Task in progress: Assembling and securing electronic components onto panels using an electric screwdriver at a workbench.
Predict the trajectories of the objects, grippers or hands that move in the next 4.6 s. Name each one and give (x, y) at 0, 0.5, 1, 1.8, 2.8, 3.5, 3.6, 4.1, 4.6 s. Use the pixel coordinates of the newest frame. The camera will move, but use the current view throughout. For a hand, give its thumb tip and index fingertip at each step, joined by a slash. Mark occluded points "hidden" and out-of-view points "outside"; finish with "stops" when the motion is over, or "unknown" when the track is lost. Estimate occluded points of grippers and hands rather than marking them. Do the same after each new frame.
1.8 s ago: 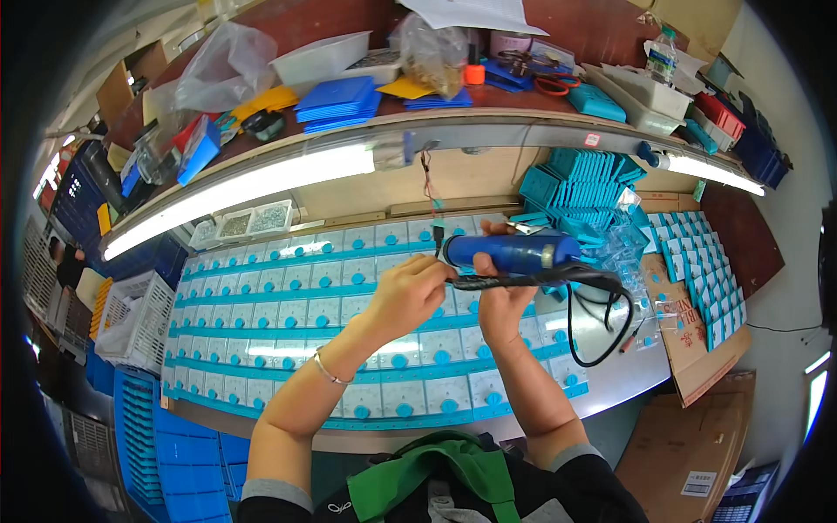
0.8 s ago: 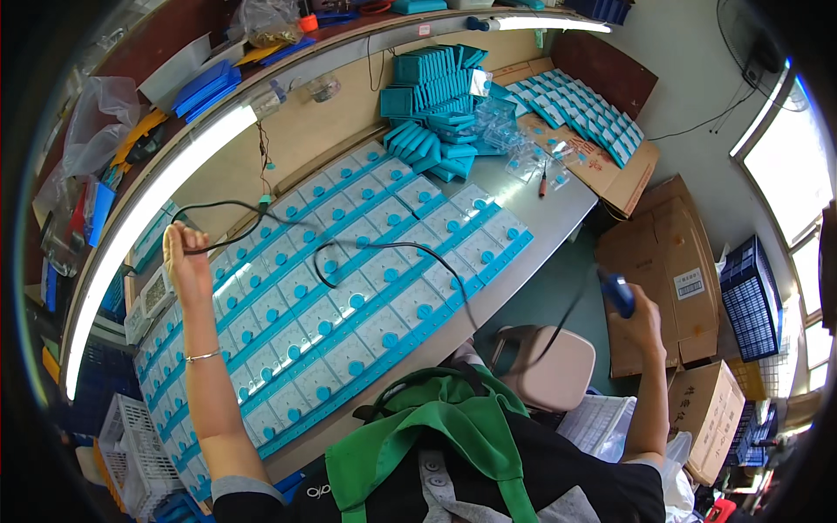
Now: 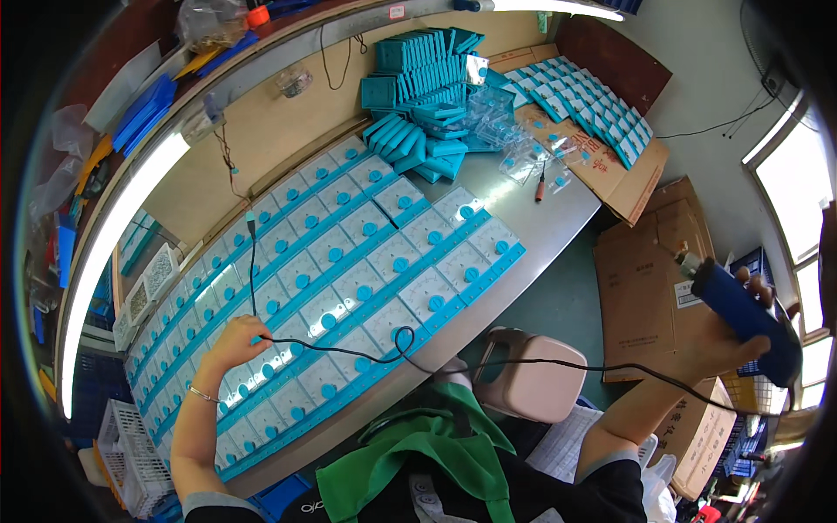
blue corded electric screwdriver: (741, 311) (570, 183) (542, 177) (509, 163) (491, 168) (480, 176) (477, 175) (479, 179) (540, 183)
left hand: (269, 346)/(268, 339) (404, 230)/(407, 222) (416, 212)/(421, 196) (447, 216)/(446, 203) (446, 214)/(446, 207) (449, 213)/(448, 213) (447, 214)/(446, 214) (447, 214)/(446, 216) (447, 214)/(449, 207)
right hand: (764, 348)/(778, 295) (530, 182)/(565, 152) (507, 177)/(526, 159) (478, 169)/(491, 149) (458, 184)/(463, 178) (448, 196)/(451, 188) (446, 195)/(450, 187) (446, 201)/(449, 190) (506, 184)/(523, 163)

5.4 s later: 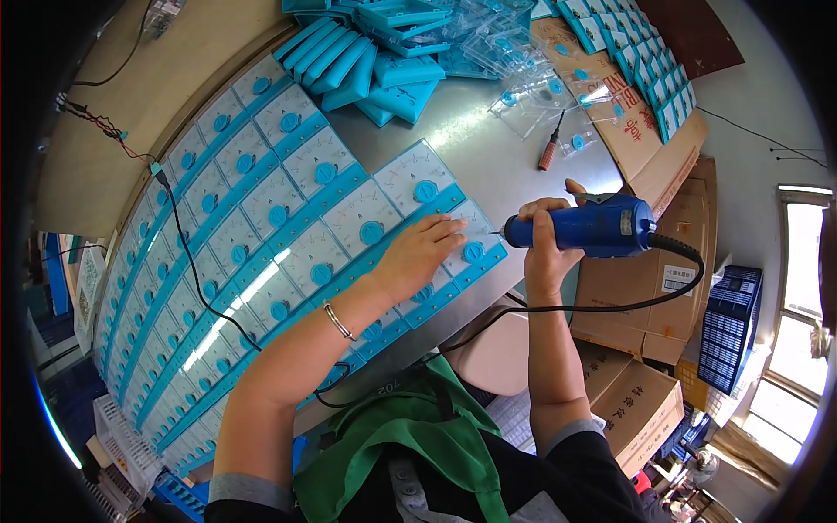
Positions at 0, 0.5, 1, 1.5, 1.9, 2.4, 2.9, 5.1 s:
blue corded electric screwdriver: (581, 228) (577, 251) (543, 263) (529, 254) (526, 279) (518, 276) (494, 304) (465, 335)
left hand: (440, 252)/(460, 240) (443, 249)/(462, 235) (446, 247)/(464, 235) (448, 244)/(462, 233) (396, 278)/(406, 267) (399, 279)/(406, 265) (401, 275)/(407, 264) (384, 294)/(404, 281)
right hand: (536, 210)/(570, 183) (525, 236)/(532, 224) (481, 255)/(485, 250) (465, 252)/(472, 243) (464, 269)/(468, 264) (454, 270)/(452, 251) (427, 299)/(427, 293) (402, 312)/(408, 298)

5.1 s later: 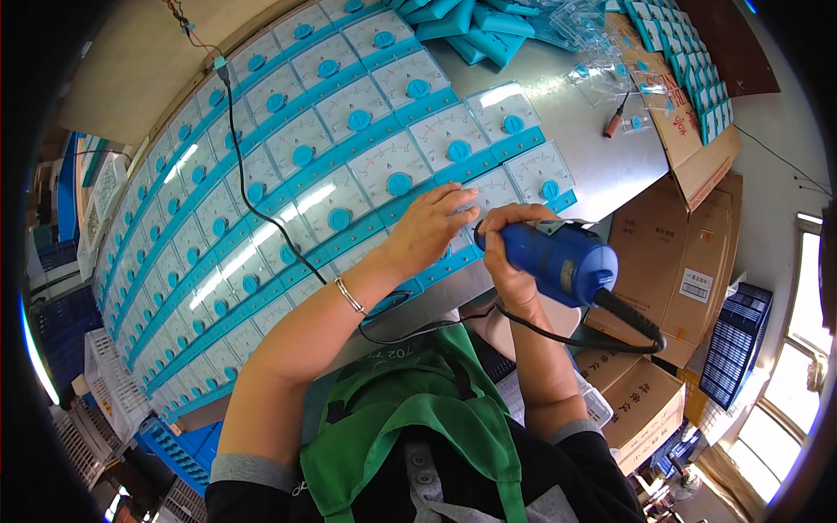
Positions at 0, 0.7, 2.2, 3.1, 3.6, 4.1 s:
blue corded electric screwdriver: (549, 256) (558, 238) (545, 231) (601, 208) (557, 147) (503, 123)
teal panel meter with white dial: (392, 173) (392, 173) (392, 173) (398, 174) (398, 171) (353, 154)
left hand: (450, 224)/(475, 211) (451, 297)/(464, 272) (456, 293)/(463, 272) (407, 228)/(411, 182) (398, 209)/(403, 158) (336, 173)/(325, 145)
right hand: (486, 229)/(498, 212) (500, 222)/(522, 191) (495, 219)/(518, 186) (556, 194)/(585, 165) (533, 155)/(541, 150) (498, 149)/(519, 114)

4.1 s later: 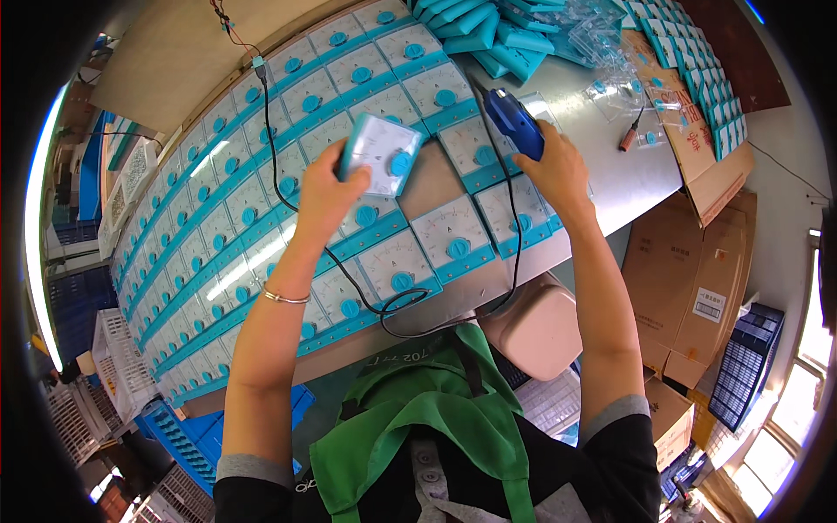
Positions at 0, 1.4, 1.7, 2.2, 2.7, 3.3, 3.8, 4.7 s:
teal panel meter with white dial: (381, 156) (373, 263) (373, 269) (374, 268) (393, 272) (404, 171) (420, 190) (420, 178)
left hand: (363, 172)/(354, 145) (355, 268)/(366, 247) (360, 277)/(368, 247) (371, 295)/(359, 252) (388, 310)/(377, 262) (376, 178)/(375, 154) (400, 190)/(398, 167) (430, 320)/(440, 290)
right hand: (517, 158)/(537, 126) (427, 247)/(428, 241) (419, 247)/(420, 241) (424, 259)/(429, 259) (438, 267)/(440, 255) (512, 231)/(516, 215) (530, 233)/(532, 223) (469, 289)/(453, 255)

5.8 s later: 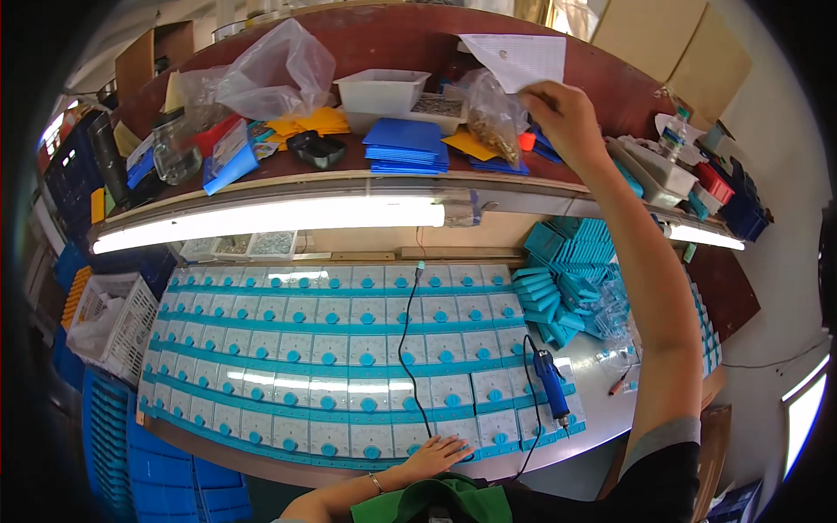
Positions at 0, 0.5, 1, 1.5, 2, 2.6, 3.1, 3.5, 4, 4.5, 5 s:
blue corded electric screwdriver: (551, 386) (551, 386) (551, 386) (551, 386) (548, 380) (611, 413) (662, 483) (566, 451) (547, 449) (555, 454) (565, 451)
left hand: (449, 468)/(472, 450) (432, 470)/(448, 453) (430, 470)/(445, 459) (454, 457)/(469, 448) (456, 452)/(469, 441) (472, 442)/(491, 434) (483, 439)/(497, 432) (482, 435)/(493, 428) (485, 437)/(497, 428) (483, 446)/(499, 433) (485, 429)/(501, 411)
right hand: (522, 101)/(520, 98) (384, 67)/(391, 74) unknown

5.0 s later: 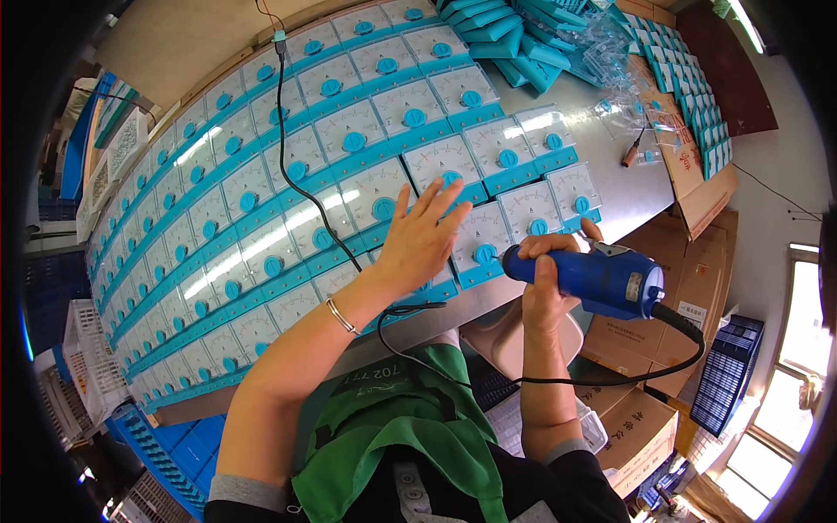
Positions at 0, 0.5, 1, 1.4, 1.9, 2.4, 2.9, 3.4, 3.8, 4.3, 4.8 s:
blue corded electric screwdriver: (587, 277) (607, 281) (557, 277) (555, 276) (542, 269) (542, 274) (534, 267) (518, 271) (460, 283) (457, 286) (458, 267)
left hand: (450, 236)/(466, 204) (465, 232)/(486, 225) (452, 253)/(474, 240) (455, 251)/(472, 241) (456, 250)/(474, 239) (441, 332)/(456, 301) (435, 324)/(453, 296) (434, 319)/(453, 296) (439, 323)/(455, 302) (440, 323)/(454, 301) (424, 339)/(443, 321)
right hand: (538, 254)/(585, 215) (565, 259)/(606, 224) (494, 259)/(549, 215) (491, 257)/(545, 212) (495, 244)/(506, 225) (481, 259)/(530, 211) (473, 254)/(516, 209) (444, 259)/(473, 217) (394, 287)/(426, 224) (393, 290)/(422, 233) (394, 273)/(429, 208)

